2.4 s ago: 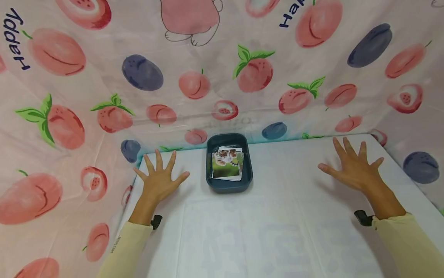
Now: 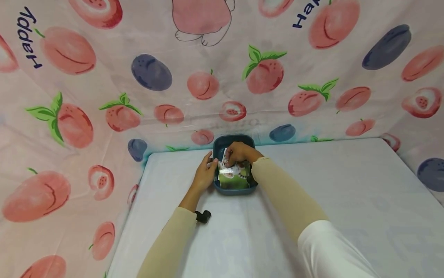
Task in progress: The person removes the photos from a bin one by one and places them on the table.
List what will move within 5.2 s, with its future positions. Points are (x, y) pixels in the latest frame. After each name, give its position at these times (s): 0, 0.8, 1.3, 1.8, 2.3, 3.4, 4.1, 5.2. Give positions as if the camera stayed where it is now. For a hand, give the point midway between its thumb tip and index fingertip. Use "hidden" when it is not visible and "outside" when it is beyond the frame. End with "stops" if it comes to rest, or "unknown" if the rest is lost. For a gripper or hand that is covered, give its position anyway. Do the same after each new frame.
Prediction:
photo of a kitten on green grass: (234, 175) (240, 152) (280, 154) (277, 165) (275, 165) (271, 164) stops
right hand: (228, 164) (237, 136) (275, 140) (272, 154) (269, 155) (235, 143) (225, 161) (230, 161)

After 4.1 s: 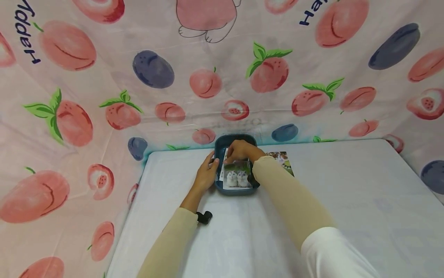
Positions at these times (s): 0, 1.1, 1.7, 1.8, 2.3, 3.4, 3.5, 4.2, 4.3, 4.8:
photo of two white kittens: (237, 175) (236, 173) (241, 155) (246, 151) (293, 147) (306, 165) stops
right hand: (227, 161) (232, 160) (239, 141) (243, 135) (286, 129) (299, 152) (300, 153) (286, 138) (279, 134) (244, 135)

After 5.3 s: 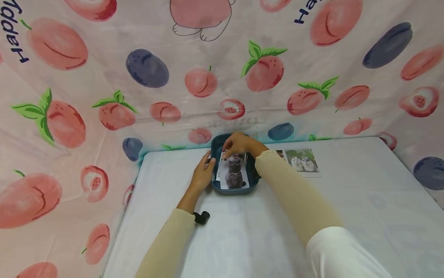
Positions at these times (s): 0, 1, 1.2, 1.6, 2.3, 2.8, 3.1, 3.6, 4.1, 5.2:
photo of a gray cat: (234, 174) (233, 175) (232, 175) (233, 170) (284, 140) (329, 151) (337, 159) (332, 161) (332, 163) hidden
right hand: (224, 154) (225, 163) (225, 163) (227, 155) (279, 122) (320, 134) (328, 143) (323, 147) (322, 150) (263, 130)

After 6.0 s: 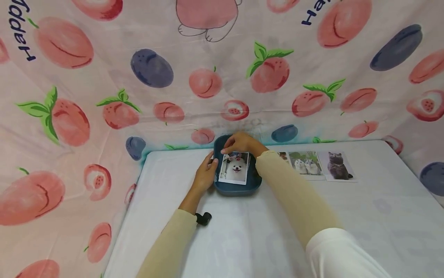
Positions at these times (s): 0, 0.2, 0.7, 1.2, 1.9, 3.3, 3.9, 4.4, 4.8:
photo of a white puppy: (234, 167) (234, 168) (235, 174) (234, 174) (242, 153) (286, 205) (280, 208) stops
right hand: (225, 150) (224, 152) (227, 160) (229, 158) (240, 132) (277, 183) (274, 178) (245, 149) (229, 152)

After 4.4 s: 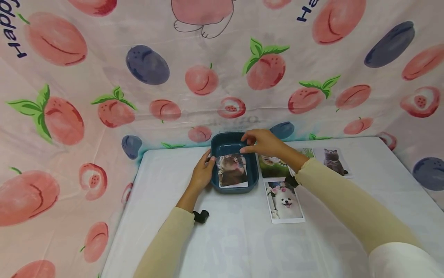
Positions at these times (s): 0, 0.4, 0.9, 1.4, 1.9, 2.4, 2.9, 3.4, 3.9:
dark brown animal photo: (232, 170) (232, 170) (231, 171) (231, 172) (230, 166) (237, 149) (293, 162) (318, 192) (316, 194)
right hand: (242, 147) (226, 149) (222, 156) (224, 161) (225, 155) (234, 138) (285, 145) (309, 176) (305, 180)

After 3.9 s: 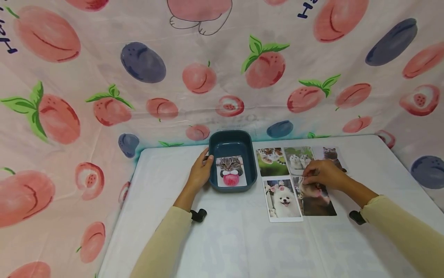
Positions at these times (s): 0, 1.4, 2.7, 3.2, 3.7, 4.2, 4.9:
photo of a tabby cat with a pink ball: (231, 171) (231, 171) (232, 171) (230, 157) (293, 158) (359, 194) (346, 197)
right hand: (303, 180) (225, 144) (226, 158) (229, 144) (285, 140) (343, 173) (335, 181)

